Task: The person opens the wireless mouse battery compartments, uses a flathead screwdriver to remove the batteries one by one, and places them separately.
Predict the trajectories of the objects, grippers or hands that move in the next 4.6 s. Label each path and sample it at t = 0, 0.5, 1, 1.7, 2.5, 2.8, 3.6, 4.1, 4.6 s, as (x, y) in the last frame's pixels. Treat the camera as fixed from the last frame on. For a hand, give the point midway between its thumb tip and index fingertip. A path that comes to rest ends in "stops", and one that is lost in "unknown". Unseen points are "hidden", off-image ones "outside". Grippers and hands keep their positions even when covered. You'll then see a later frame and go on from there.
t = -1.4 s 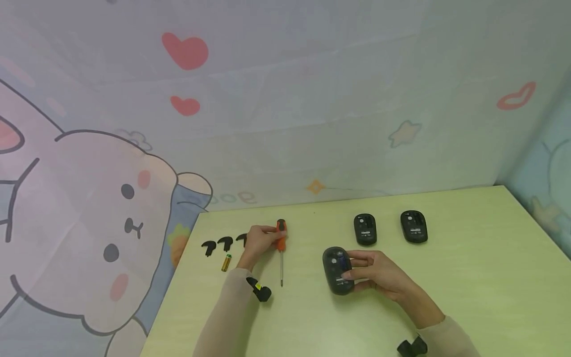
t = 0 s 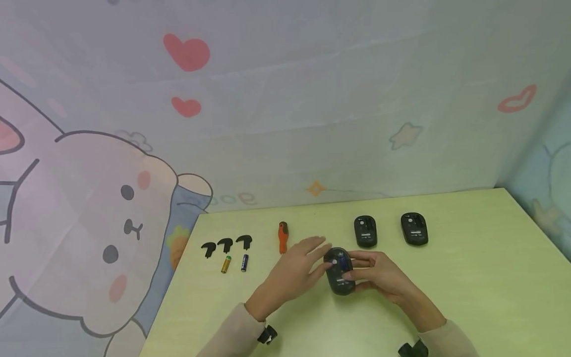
dark blue battery: (344, 263) (343, 265) (343, 266) (326, 257) (303, 245) (281, 241) (222, 243) (210, 256) (206, 265)
left hand: (327, 250) (335, 253) (335, 257) (339, 266) (301, 238) (277, 233) (221, 233) (212, 245) (209, 254)

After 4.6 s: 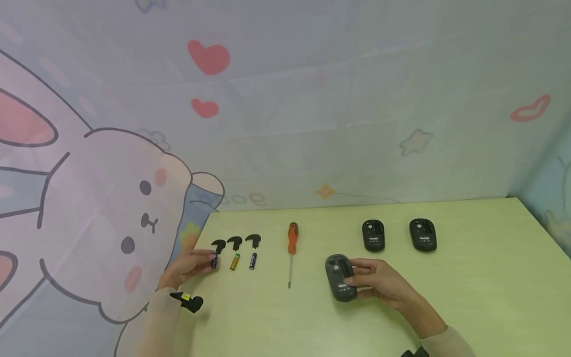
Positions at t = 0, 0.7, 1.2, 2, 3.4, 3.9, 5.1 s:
dark gray wireless mouse: (341, 278) (342, 277) (341, 277) (339, 279) (339, 269) (332, 255) (327, 238)
left hand: (219, 251) (219, 253) (219, 256) (216, 256) (326, 253) (320, 241) (317, 228)
right hand: (340, 266) (341, 266) (341, 266) (338, 268) (338, 258) (334, 251) (331, 235)

